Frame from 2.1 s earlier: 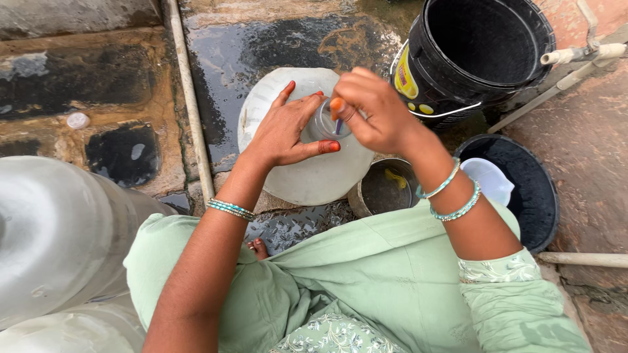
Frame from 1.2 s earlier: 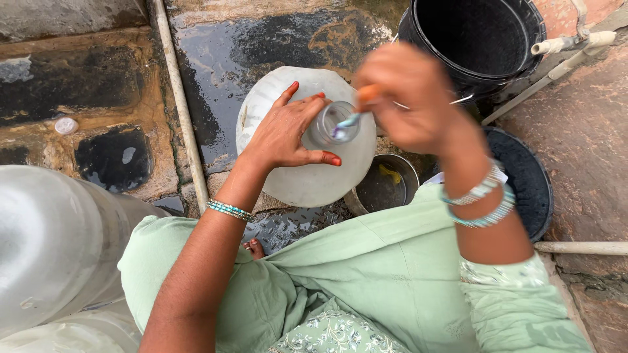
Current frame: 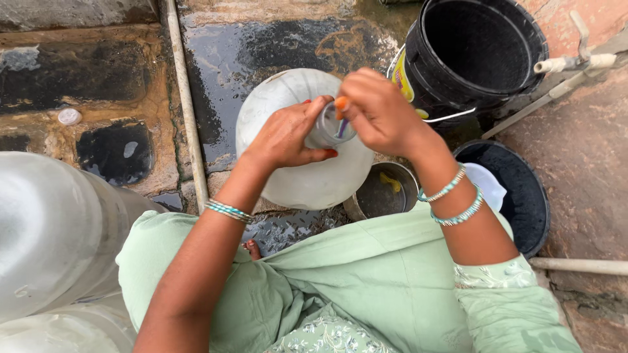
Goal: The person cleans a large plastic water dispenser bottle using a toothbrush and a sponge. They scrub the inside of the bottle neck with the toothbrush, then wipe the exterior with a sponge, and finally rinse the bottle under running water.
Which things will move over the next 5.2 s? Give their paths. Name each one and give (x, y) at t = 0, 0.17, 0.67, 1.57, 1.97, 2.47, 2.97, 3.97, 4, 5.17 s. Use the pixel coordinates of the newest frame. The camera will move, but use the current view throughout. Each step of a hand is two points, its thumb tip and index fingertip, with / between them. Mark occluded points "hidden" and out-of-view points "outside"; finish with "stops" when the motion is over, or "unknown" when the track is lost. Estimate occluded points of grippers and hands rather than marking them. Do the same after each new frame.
purple and teal toothbrush: (343, 123) (375, 120) (378, 117) (347, 125) (347, 119) (342, 109) (347, 122) (378, 111) (369, 109) (347, 125)
left hand: (334, 155)/(332, 102) (318, 163)/(329, 110) (342, 150)/(332, 103) (341, 151)/(335, 105) (353, 153)/(338, 98) (319, 159)/(327, 101) (315, 175)/(335, 111) (332, 153)/(332, 106) stops
right hand: (345, 104)/(353, 108) (401, 99)/(399, 109) (398, 84)/(396, 99) (350, 104)/(353, 111) (346, 94)/(351, 109) (349, 91)/(343, 97) (341, 111)/(346, 108) (420, 87)/(404, 93) (400, 86)/(389, 93) (350, 113)/(354, 108)

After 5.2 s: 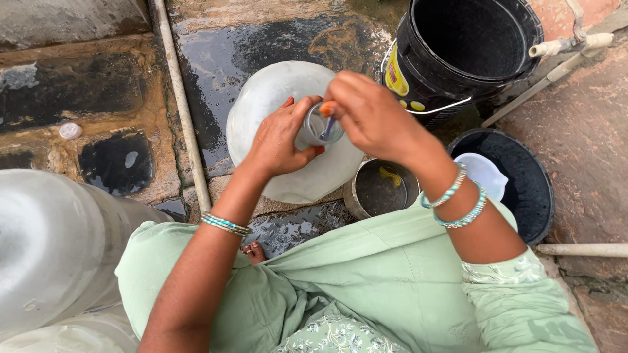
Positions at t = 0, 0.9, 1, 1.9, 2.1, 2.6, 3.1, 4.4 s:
large clear plastic water bottle: (297, 132) (286, 143) (283, 143) (282, 140) (284, 139) (283, 139) (287, 136) (284, 134)
purple and teal toothbrush: (331, 123) (353, 127) (321, 133) (345, 127) (313, 137) (314, 127) (318, 125) (319, 115)
left hand: (320, 150)/(321, 100) (313, 166)/(320, 115) (312, 168)/(320, 120) (304, 166)/(322, 116) (312, 162)/(321, 115) (313, 158)/(318, 109) (316, 162)/(316, 108) (319, 154)/(316, 108)
right hand: (333, 110)/(336, 105) (391, 116)/(385, 116) (342, 117)/(337, 111) (394, 90)/(389, 101) (319, 116)/(327, 110) (328, 111)/(329, 112) (342, 104)/(340, 108) (354, 79)/(346, 85)

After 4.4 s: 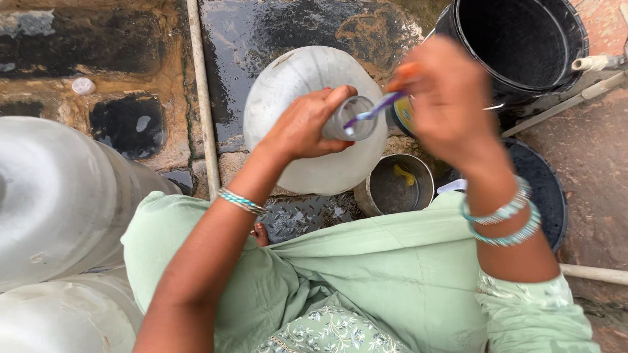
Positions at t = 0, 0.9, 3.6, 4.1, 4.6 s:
large clear plastic water bottle: (315, 121) (326, 123) (305, 90) (283, 100) (268, 99)
purple and teal toothbrush: (381, 105) (367, 120) (402, 190) stops
yellow sponge: (404, 175) (404, 175) (393, 173) (319, 68) (267, 27)
left hand: (349, 146)/(353, 97) (362, 143)/(364, 83) (331, 60)/(317, 23) (303, 59)/(286, 41) (267, 68)/(259, 57)
right hand: (414, 71)/(403, 76) (385, 98)/(386, 94) (387, 166)/(390, 165) (328, 82)/(329, 66) (272, 29)/(269, 27)

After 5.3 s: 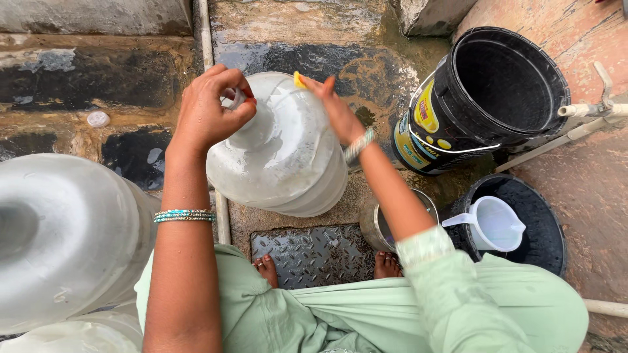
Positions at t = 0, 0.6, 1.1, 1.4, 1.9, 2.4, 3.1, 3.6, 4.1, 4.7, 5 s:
large clear plastic water bottle: (278, 144) (277, 138) (271, 132) (273, 129) (274, 134) (269, 139) (269, 142) (267, 141) (262, 146) stops
yellow sponge: (299, 80) (317, 90) (324, 123) (277, 137) (287, 180) (333, 149) (326, 139) (352, 162) (308, 139) (292, 105) (343, 158)
left hand: (251, 102)/(245, 97) (242, 88)/(234, 86) (235, 83)/(228, 80) (255, 83)/(246, 84) (255, 75)/(246, 77) (213, 84)/(203, 82) (192, 100)/(186, 95) (177, 103)/(168, 103) (178, 111)/(171, 104) (194, 107)/(184, 101) (181, 105)/(175, 99)
right hand: (325, 91)/(301, 81) (323, 121)/(323, 89) (306, 170)/(323, 126) (262, 181)/(270, 135) (264, 230)/(267, 183) (327, 169)/(336, 129) (339, 145)/(326, 124) (364, 152)/(353, 149) (313, 159)/(314, 121) (306, 137)/(283, 98) (354, 147)/(337, 143)

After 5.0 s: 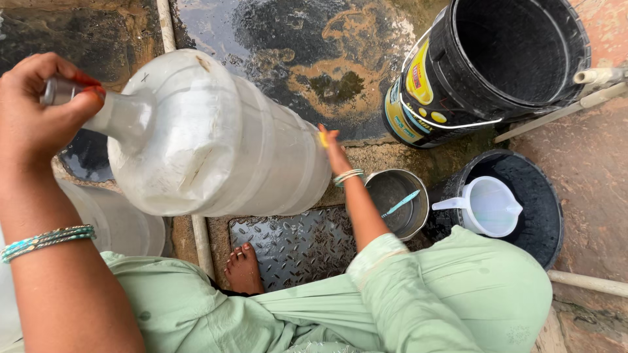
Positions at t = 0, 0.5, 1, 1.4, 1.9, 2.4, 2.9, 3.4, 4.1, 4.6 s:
large clear plastic water bottle: (214, 139) (212, 127) (216, 130) (223, 130) (219, 132) (223, 120) (226, 136) (227, 135) (227, 130) (219, 128)
yellow sponge: (323, 139) (254, 141) (338, 151) (278, 109) (332, 131) (315, 122) (282, 128) (233, 138) (261, 131) (234, 140)
left hand: (94, 96)/(83, 89) (86, 91)/(76, 82) (80, 86)/(71, 84) (91, 90)/(76, 87) (89, 93)/(75, 89) (77, 97)/(74, 90) (81, 96)/(73, 96) (80, 94)/(72, 103) (79, 93)/(68, 94) (80, 87)/(63, 82)
right hand: (333, 128)/(317, 121) (262, 175)/(266, 123) (360, 153)/(328, 148) (290, 134)/(282, 101) (341, 130)/(333, 118) (309, 138)/(324, 112) (369, 134)/(327, 135) (238, 203)/(233, 135) (258, 184)/(269, 132) (240, 199)/(247, 146)

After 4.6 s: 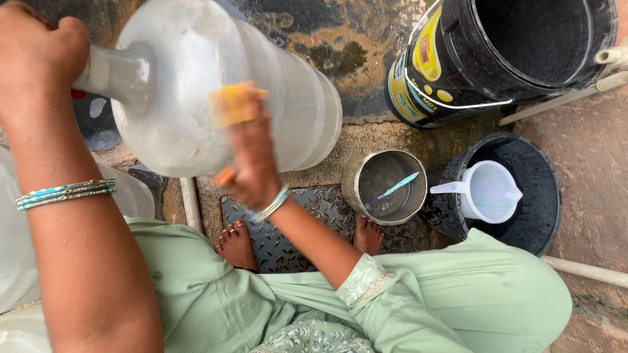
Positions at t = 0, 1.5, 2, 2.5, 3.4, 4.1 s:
large clear plastic water bottle: (218, 93) (214, 103) (204, 104) (206, 104) (219, 96) (216, 96)
yellow sponge: (235, 104) (230, 9) (203, 96) (166, 159) (234, 115) (332, 104)
left hand: (64, 31)/(45, 25) (122, 38)/(113, 26) (125, 28)/(107, 20) (120, 20)/(105, 15) (125, 24)/(109, 18) (91, 37)/(80, 30)
right hand: (239, 168)/(249, 111) outside/(239, 3) (203, 178)/(190, 99) (161, 243)/(158, 154) (231, 188)/(228, 131) (337, 109)/(330, 95)

